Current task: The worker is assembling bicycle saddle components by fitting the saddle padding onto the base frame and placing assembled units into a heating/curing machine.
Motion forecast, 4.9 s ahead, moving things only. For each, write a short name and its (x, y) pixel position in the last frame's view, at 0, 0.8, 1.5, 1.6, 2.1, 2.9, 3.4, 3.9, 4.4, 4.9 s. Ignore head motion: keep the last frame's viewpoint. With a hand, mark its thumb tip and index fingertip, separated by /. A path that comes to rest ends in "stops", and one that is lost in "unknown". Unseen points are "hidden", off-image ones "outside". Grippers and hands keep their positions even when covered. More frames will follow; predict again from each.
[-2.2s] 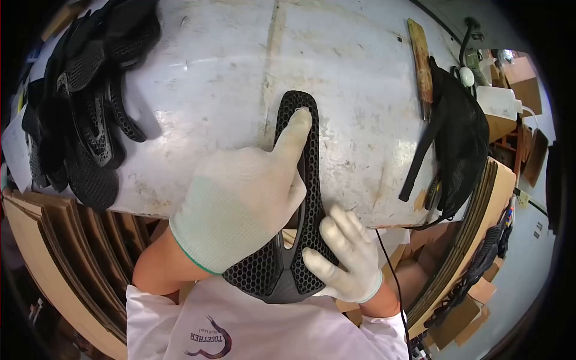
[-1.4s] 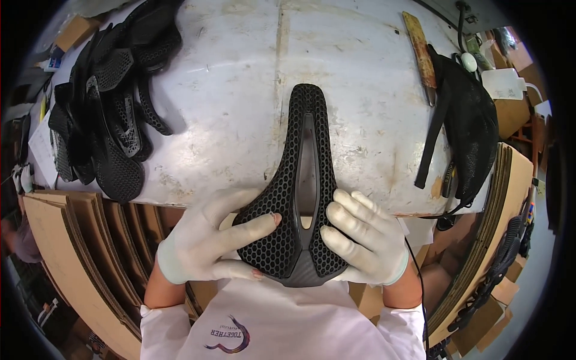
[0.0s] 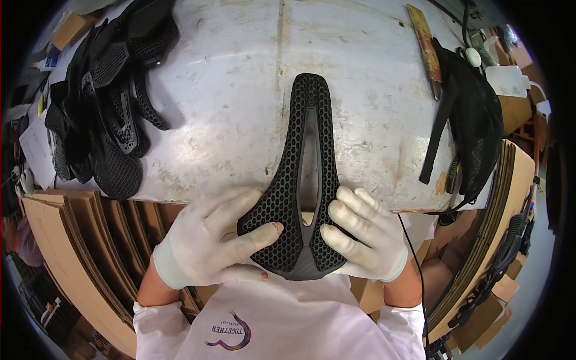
assembled black honeycomb saddle: (304, 193) (301, 188) (290, 213) (285, 223) (293, 267) (288, 256) (286, 282) (263, 265) (259, 275) (256, 267)
left hand: (262, 281)/(273, 229) (265, 245)/(284, 237) (280, 184)/(276, 143) (280, 195)/(277, 153) (290, 266)/(286, 209) (284, 270)/(291, 235) (276, 299)/(282, 278) (264, 281)/(285, 266) (132, 299)/(162, 211) (167, 274)/(202, 238)
right hand: (336, 246)/(324, 230) (328, 258)/(320, 233) (321, 259)/(310, 252) (319, 270)/(307, 265) (326, 272)/(322, 213) (286, 288)/(288, 226) (282, 319)/(312, 292) (285, 300)/(311, 284) (320, 308)/(341, 280) (347, 296)/(352, 270)

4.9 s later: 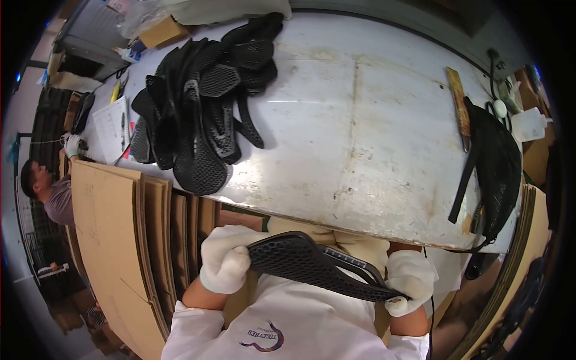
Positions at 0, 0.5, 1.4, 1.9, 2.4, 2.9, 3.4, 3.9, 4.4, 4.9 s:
assembled black honeycomb saddle: (315, 265) (314, 266) (321, 270) (348, 242) (342, 239) (341, 237) (342, 230) (341, 229) (340, 229) (364, 217)
left hand: (246, 251)/(274, 236) (256, 255)/(275, 251) (302, 304)/(303, 271) (310, 262)/(323, 246) (309, 268)/(316, 250) (323, 276)/(318, 249) (338, 249)/(318, 223) (335, 252)/(310, 226) (335, 244)/(314, 227) (339, 291)/(358, 202)
right hand: (381, 305)/(386, 287) (357, 303)/(375, 278) (325, 293)/(361, 267) (351, 275)/(396, 269) (347, 274)/(394, 267) (346, 273)/(391, 263) (343, 254)/(392, 247) (340, 255)/(391, 251) (341, 258)/(391, 255) (389, 245)/(358, 218)

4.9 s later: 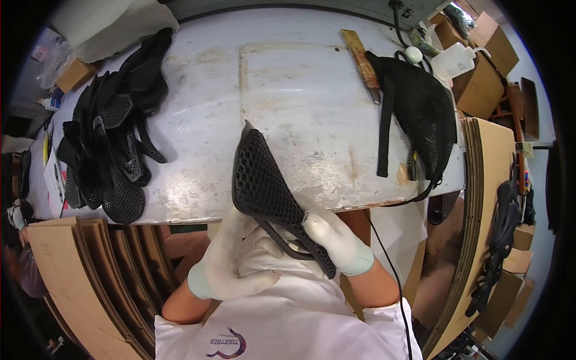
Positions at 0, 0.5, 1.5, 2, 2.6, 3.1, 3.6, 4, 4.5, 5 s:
assembled black honeycomb saddle: (275, 200) (237, 191) (228, 184) (244, 180) (238, 173) (243, 179) (262, 242) (266, 262) (270, 264) (266, 236)
left hand: (274, 279)/(260, 186) (254, 261)/(202, 169) (271, 234)/(197, 165) (253, 226)/(226, 161) (277, 232)/(237, 166) (261, 221)/(241, 177) (241, 272)/(261, 242) (241, 292)/(254, 276) (256, 300)/(256, 273) (269, 275)/(265, 243)
right hand: (307, 219)/(276, 203) (310, 248)/(259, 214) (279, 264)/(269, 185) (290, 234)/(257, 224) (289, 256)/(258, 218) (269, 268)/(248, 235) (302, 258)/(313, 202) (287, 280)/(291, 257) (284, 291)/(289, 262) (286, 264)/(286, 240)

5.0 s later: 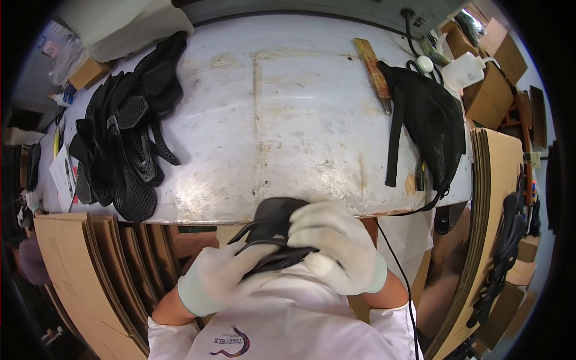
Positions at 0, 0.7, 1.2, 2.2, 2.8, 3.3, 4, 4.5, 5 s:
assembled black honeycomb saddle: (275, 241) (277, 226) (276, 226) (277, 226) (278, 226) (279, 232) (280, 268) (286, 268) (285, 266)
left hand: (276, 279)/(272, 247) (288, 271)/(288, 237) (286, 279)/(280, 240) (282, 264)/(286, 233) (275, 259)/(285, 232) (271, 264)/(280, 236) (271, 267)/(269, 250) (274, 257)/(274, 227) (277, 266)/(279, 228)
right hand: (293, 269)/(293, 246) (303, 254)/(310, 231) (304, 248)/(301, 235) (287, 259)/(297, 227) (273, 256)/(301, 213) (269, 259)/(299, 202) (291, 268)/(297, 256) (295, 233)/(297, 219) (300, 256)/(301, 216)

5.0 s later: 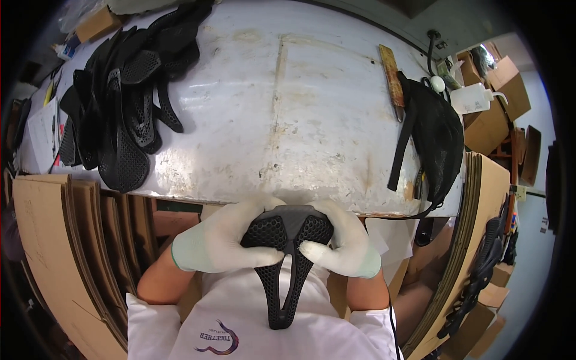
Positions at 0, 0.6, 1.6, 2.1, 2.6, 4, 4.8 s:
assembled black honeycomb saddle: (286, 256) (293, 258) (289, 256) (288, 258) (281, 258) (503, 255) (495, 244)
left hand: (280, 255)/(285, 216) (287, 261)/(289, 219) (278, 255)/(286, 215) (275, 263)/(286, 221) (250, 261)/(260, 230) unknown
right hand: (303, 247)/(307, 206) (298, 247)/(310, 228) (292, 238)/(299, 224) (332, 228)/(300, 227) (354, 223)/(294, 212) (497, 266)/(494, 258) (433, 152)/(412, 137)

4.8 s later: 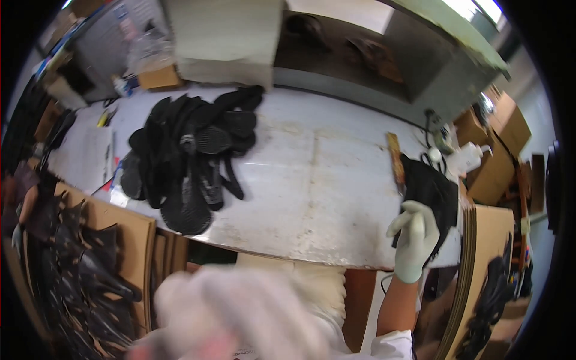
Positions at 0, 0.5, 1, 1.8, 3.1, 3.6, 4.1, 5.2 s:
black mesh saddle padding: hidden (173, 180) (305, 195) (338, 199) (364, 52) stops
black mesh saddle padding: (376, 56) (376, 56) (376, 56) (360, 54) (313, 180) (313, 180) (313, 180) (316, 184)
smooth black saddle base: (308, 31) (308, 31) (308, 31) (308, 31) (308, 31) (327, 44) (321, 126) (375, 244)
smooth black saddle base: (101, 243) (101, 243) (101, 243) (101, 243) (101, 243) (101, 243) (98, 248) (330, 39)
left hand: (230, 354)/(251, 307) (187, 176)/(163, 168) (259, 245)/(268, 209) (362, 73)/(351, 56) (270, 238)/(262, 218) (257, 234)/(251, 220) (127, 250)/(126, 241) (310, 158)/(316, 151)
right hand: (413, 212)/(400, 204) (338, 228)/(332, 222) (378, 211)/(349, 200) (365, 224)/(369, 208) (336, 72)/(331, 70) (355, 64)/(348, 66) (398, 165)/(387, 159) (406, 234)/(395, 231)

